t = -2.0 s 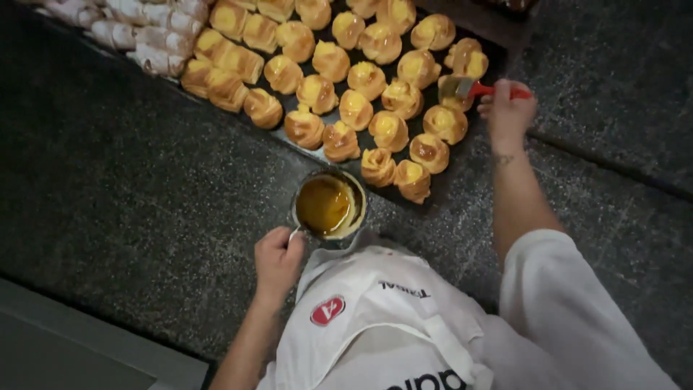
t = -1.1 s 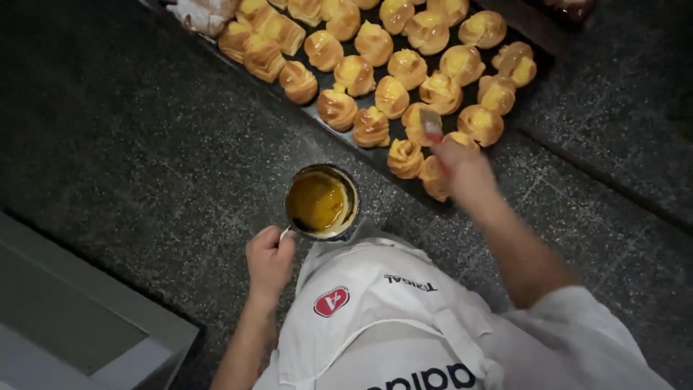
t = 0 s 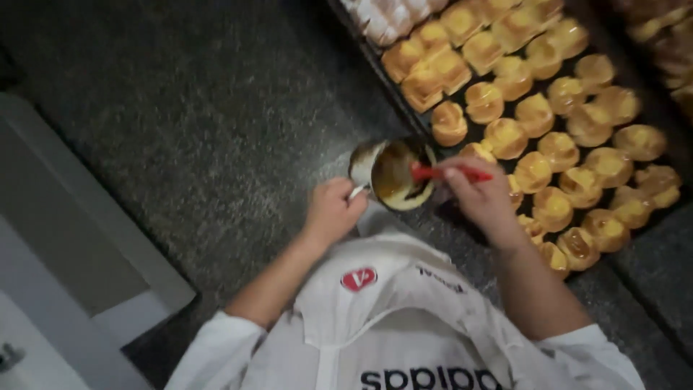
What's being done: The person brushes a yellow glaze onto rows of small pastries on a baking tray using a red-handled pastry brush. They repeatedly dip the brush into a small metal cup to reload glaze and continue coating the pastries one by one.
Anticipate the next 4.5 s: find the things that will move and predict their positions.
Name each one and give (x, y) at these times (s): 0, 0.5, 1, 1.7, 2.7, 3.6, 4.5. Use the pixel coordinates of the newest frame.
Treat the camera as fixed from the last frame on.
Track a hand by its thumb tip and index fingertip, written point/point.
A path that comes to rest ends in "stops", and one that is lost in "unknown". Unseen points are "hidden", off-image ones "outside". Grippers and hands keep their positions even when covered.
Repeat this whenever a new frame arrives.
small metal cup: (394, 173) (386, 84) (334, 50) (293, 35) (360, 16) (340, 20) (368, 1)
red-handled pastry brush: (435, 172) (450, 95) (452, 73) (463, 113) (429, 68) (460, 31) (512, 37)
left hand: (364, 191)/(347, 203) (356, 102)/(339, 114) (297, 58)/(280, 66) (255, 40)/(240, 49) (322, 20)/(302, 25) (297, 22)/(281, 28) (326, 4)/(308, 11)
right hand: (440, 174)/(435, 167) (481, 79)/(471, 84) (474, 72)/(468, 78) (482, 118)/(485, 118) (461, 67)/(449, 68) (485, 25)/(471, 45) (536, 39)/(525, 50)

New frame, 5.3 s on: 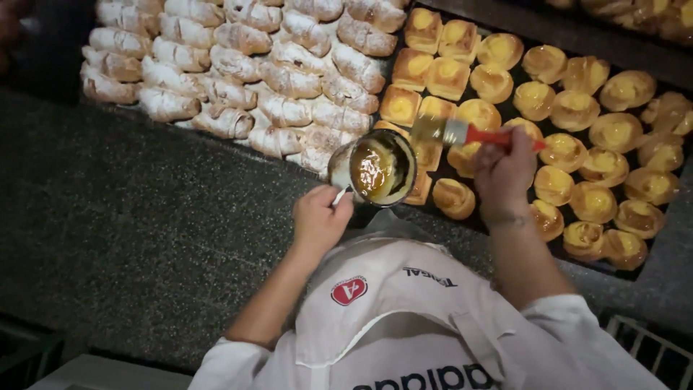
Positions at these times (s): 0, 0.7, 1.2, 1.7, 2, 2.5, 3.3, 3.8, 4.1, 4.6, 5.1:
small metal cup: (375, 168) (357, 174) (355, 174) (375, 161) (376, 159) (373, 171) (359, 180) (358, 181) (357, 184) (355, 190) (348, 219)
red-handled pastry brush: (476, 135) (504, 107) (499, 86) (427, 146) (426, 153) (470, 66) (493, 15) (519, 26) (529, 41) (472, 121) (437, 222)
left hand: (349, 194)/(336, 208) (328, 207)/(318, 224) (327, 203)/(318, 221) (354, 190)/(337, 207) (356, 188)/(340, 204) (347, 200)/(335, 216) (330, 212)/(320, 231) (329, 213)/(318, 232) (327, 216)/(316, 235) (324, 221)/(314, 238) (315, 246)/(304, 261)
right hand: (509, 128)/(496, 136) (524, 104)/(517, 113) (520, 80)/(517, 86) (438, 145)/(431, 148) (450, 133)/(442, 140) (488, 54)/(484, 66) (506, 9)/(494, 13) (539, 13)/(524, 24) (546, 30)/(535, 38) (463, 138)/(467, 120) (429, 229)/(435, 216)

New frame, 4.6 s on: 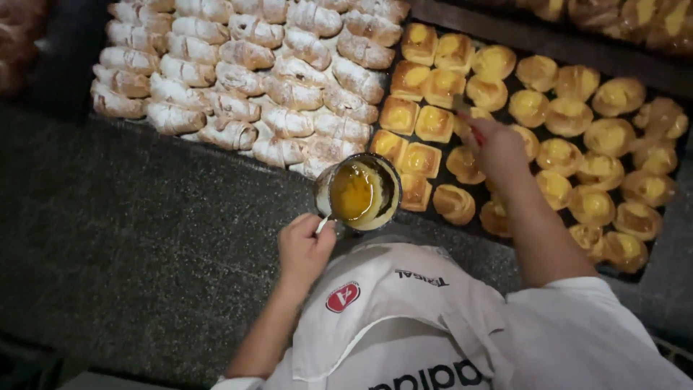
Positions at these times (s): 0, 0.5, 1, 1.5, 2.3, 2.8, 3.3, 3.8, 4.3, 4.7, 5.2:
small metal cup: (360, 192) (353, 220) (364, 229) (391, 215) (369, 228) (352, 225) (353, 226) (371, 212) (360, 225) (349, 230) (342, 231)
red-handled pastry brush: (471, 125) (440, 223) (410, 231) (481, 195) (461, 169) (472, 23) (423, 193) (402, 208) (440, 138) (421, 108) (442, 20)
left hand: (329, 223)/(319, 240) (320, 247)/(309, 263) (349, 256)/(328, 268) (372, 246)/(361, 262) (354, 268)/(353, 288) (338, 266)/(335, 286) (342, 262)/(339, 283) (372, 245)/(361, 263) (353, 259)/(347, 277) (338, 267)/(336, 285) (332, 271)/(329, 290)
right hand: (463, 141)/(466, 124) (432, 231)/(438, 218) (418, 238)/(415, 230) (511, 175)/(498, 182) (459, 166)/(459, 167) (479, 8)/(479, 22) (426, 192)/(424, 194) (407, 195)/(402, 203) (454, 122)/(451, 131) (425, 95)/(421, 110) (442, 5)/(438, 14)

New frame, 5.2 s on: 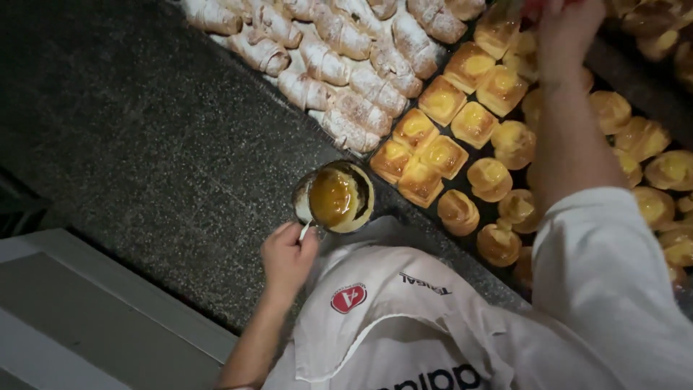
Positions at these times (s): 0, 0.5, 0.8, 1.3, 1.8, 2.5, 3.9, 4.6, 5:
small metal cup: (335, 196) (336, 196) (349, 202) (352, 245) (355, 287) (410, 370) (433, 280) (453, 288) (479, 356)
red-handled pastry brush: (533, 9) (550, 38) (449, 151) (528, 165) (512, 262) outside (628, 238) (599, 347) outside
left hand: (310, 230)/(299, 247) (309, 228)/(299, 247) (322, 234)/(310, 256) (327, 280)/(318, 300) (323, 314)/(313, 329) (373, 369)/(355, 373) (387, 286)/(373, 296) (410, 288)/(391, 294) (436, 357)/(416, 360)
right hand: outside/(531, 1) (554, 26)/(551, 33) (441, 175)/(449, 170) (536, 159)/(530, 167) (520, 264)/(513, 260) outside (656, 248)/(644, 248) (643, 368)/(631, 371) outside

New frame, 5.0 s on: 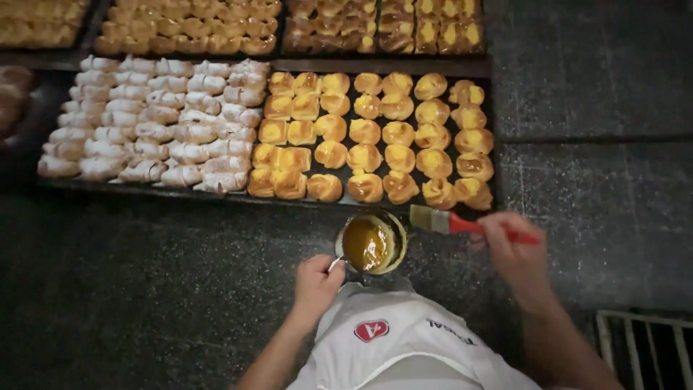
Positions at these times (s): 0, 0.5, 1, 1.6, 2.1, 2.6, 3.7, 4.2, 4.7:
small metal cup: (371, 242) (395, 312) (360, 372) outside outside outside (532, 374) (566, 368) (571, 350)
red-handled pastry brush: (468, 226) (487, 364) (436, 381) outside outside outside hidden hidden (594, 289)
left hand: (341, 263)/(331, 278) (363, 340)/(357, 360) outside outside outside outside outside outside (539, 383)/outside
right hand: (479, 227)/(472, 227) outside/(506, 388) (461, 377)/(450, 373) outside outside outside unknown

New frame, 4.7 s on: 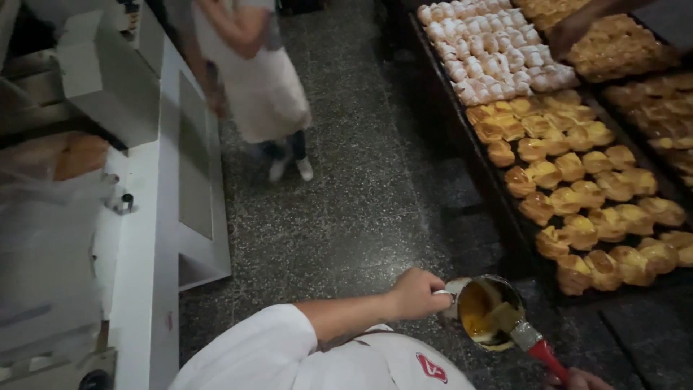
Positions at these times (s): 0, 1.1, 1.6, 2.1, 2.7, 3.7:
small metal cup: (485, 312) (519, 323) (509, 301) (509, 317) (604, 349) (331, 124)
red-handled pastry brush: (545, 354) outside (573, 385) outside outside (415, 110)
left hand: (445, 297)/(429, 305) (483, 294)/(464, 282) (475, 274)/(457, 264) (478, 281)/(464, 276) (549, 311)/(530, 305) (305, 136)/(301, 143)
right hand: (566, 361)/(561, 356) outside outside outside outside (430, 106)/(426, 114)

